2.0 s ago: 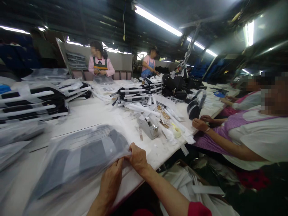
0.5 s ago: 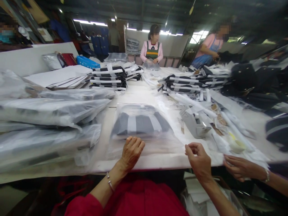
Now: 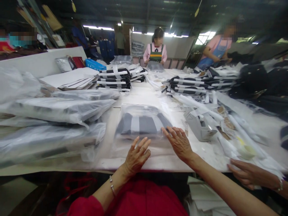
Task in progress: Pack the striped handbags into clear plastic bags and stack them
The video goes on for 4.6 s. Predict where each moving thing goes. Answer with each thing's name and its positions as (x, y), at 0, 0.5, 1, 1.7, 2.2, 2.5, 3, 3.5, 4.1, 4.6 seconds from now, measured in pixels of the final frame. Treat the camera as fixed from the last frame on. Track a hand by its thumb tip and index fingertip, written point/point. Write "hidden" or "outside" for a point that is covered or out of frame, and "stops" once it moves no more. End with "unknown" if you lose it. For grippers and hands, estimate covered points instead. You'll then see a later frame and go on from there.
left hand: (148, 152)/(150, 152) (150, 151)/(154, 147) (147, 145)/(149, 144) (145, 138)/(145, 141) (146, 141)/(148, 142) (147, 142)/(149, 142) (146, 141)/(149, 141) (146, 140)/(150, 139) (144, 141)/(147, 139) (134, 134)/(135, 138)
right hand: (172, 136)/(163, 129) (163, 141)/(159, 139) (157, 154)/(156, 143) (178, 141)/(176, 141) (169, 135)/(167, 132) (162, 134)/(161, 135) (180, 163)/(178, 162) (204, 176)/(200, 168) (164, 141)/(163, 144) (178, 140)/(175, 139)

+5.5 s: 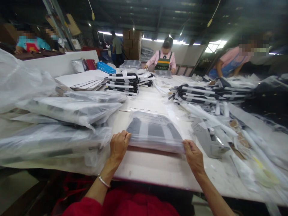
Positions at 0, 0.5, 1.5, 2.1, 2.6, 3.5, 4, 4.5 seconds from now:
left hand: (129, 133)/(128, 137) (124, 133)/(125, 138) (162, 154)/(165, 139) (157, 150)/(164, 139) (158, 151)/(164, 140) (162, 158)/(164, 141) (159, 152)/(164, 140) (158, 152)/(164, 140)
right hand: (185, 141)/(183, 143) (184, 141)/(182, 143) (189, 142)/(190, 142) (222, 139)/(219, 142) (226, 157)/(227, 163) (167, 135)/(164, 124) (223, 138)/(225, 141) unknown

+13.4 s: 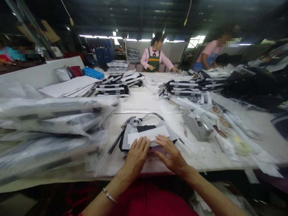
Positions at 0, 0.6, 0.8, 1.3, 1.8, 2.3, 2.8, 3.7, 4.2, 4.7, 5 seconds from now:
black and grey handbag with coiled strap: (146, 137) (145, 138) (145, 138) (145, 138) (145, 137) (145, 134) (140, 126) (138, 122) (139, 131) (136, 124) (136, 122)
translucent white wrapping strip: hidden hidden hidden hidden hidden (158, 158) (158, 158) (163, 140) (157, 148) (160, 149) (158, 138)
left hand: (146, 152)/(150, 142) (151, 147)/(156, 138) (154, 149)/(157, 140) (156, 148)/(159, 138) (159, 147)/(161, 139) (151, 139)/(156, 130) (145, 129)/(148, 118) (141, 124)/(144, 114) (143, 138)/(149, 128) (139, 128)/(142, 117) (138, 127)/(141, 115)
right hand: (160, 151)/(156, 142) (163, 138)/(158, 133) (162, 139)/(158, 135) (168, 150)/(162, 137) (168, 146)/(162, 138) (180, 152)/(178, 151) (163, 147)/(164, 144) (166, 141)/(160, 138) (176, 166)/(171, 166) (152, 133)/(152, 135) unknown

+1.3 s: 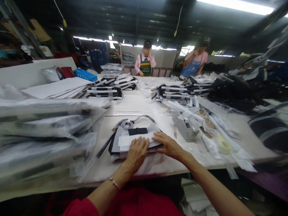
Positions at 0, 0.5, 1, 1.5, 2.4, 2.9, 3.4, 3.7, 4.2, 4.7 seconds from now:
black and grey handbag with coiled strap: (136, 139) (136, 139) (135, 135) (131, 127) (128, 123) (129, 133) (126, 125) (126, 123) (130, 137) (131, 139)
translucent white wrapping strip: hidden hidden (147, 159) (147, 159) (152, 141) (146, 148) (151, 150) (149, 140) (147, 127) (145, 117)
left hand: (147, 149)/(149, 139) (149, 149)/(152, 140) (141, 140)/(146, 131) (135, 130)/(139, 120) (131, 126)/(135, 115) (133, 140)/(139, 129) (129, 129)/(132, 118) (128, 128)/(131, 117) (140, 147)/(144, 140) (141, 149)/(144, 142)
right hand: (158, 151)/(152, 138) (158, 147)/(152, 139) (168, 152)/(166, 151) (153, 148)/(154, 145) (156, 142)/(150, 139) (163, 165)/(158, 166) (143, 134)/(144, 137) unknown

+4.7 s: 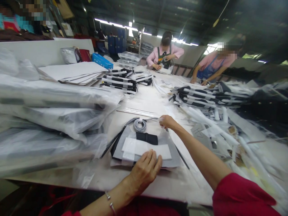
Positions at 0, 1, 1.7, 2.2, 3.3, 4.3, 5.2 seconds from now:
black and grey handbag with coiled strap: (145, 148) (144, 142) (146, 127) (149, 124) (145, 148) stops
translucent white wrapping strip: (162, 121) (165, 122) (187, 121) (186, 116) (180, 199) (173, 197) (180, 176)
left hand: (156, 165)/(161, 156) (148, 149)/(158, 132) (147, 134)/(149, 119) (146, 131)/(148, 114) (159, 167)/(168, 164) (156, 173)/(165, 174) (159, 168)/(164, 167)
right hand: (158, 122)/(159, 122) (166, 126)/(166, 125) (172, 158)/(173, 149) (150, 134)/(151, 129) (164, 212)/(168, 214) (169, 209)/(159, 201) (170, 188)/(167, 190)

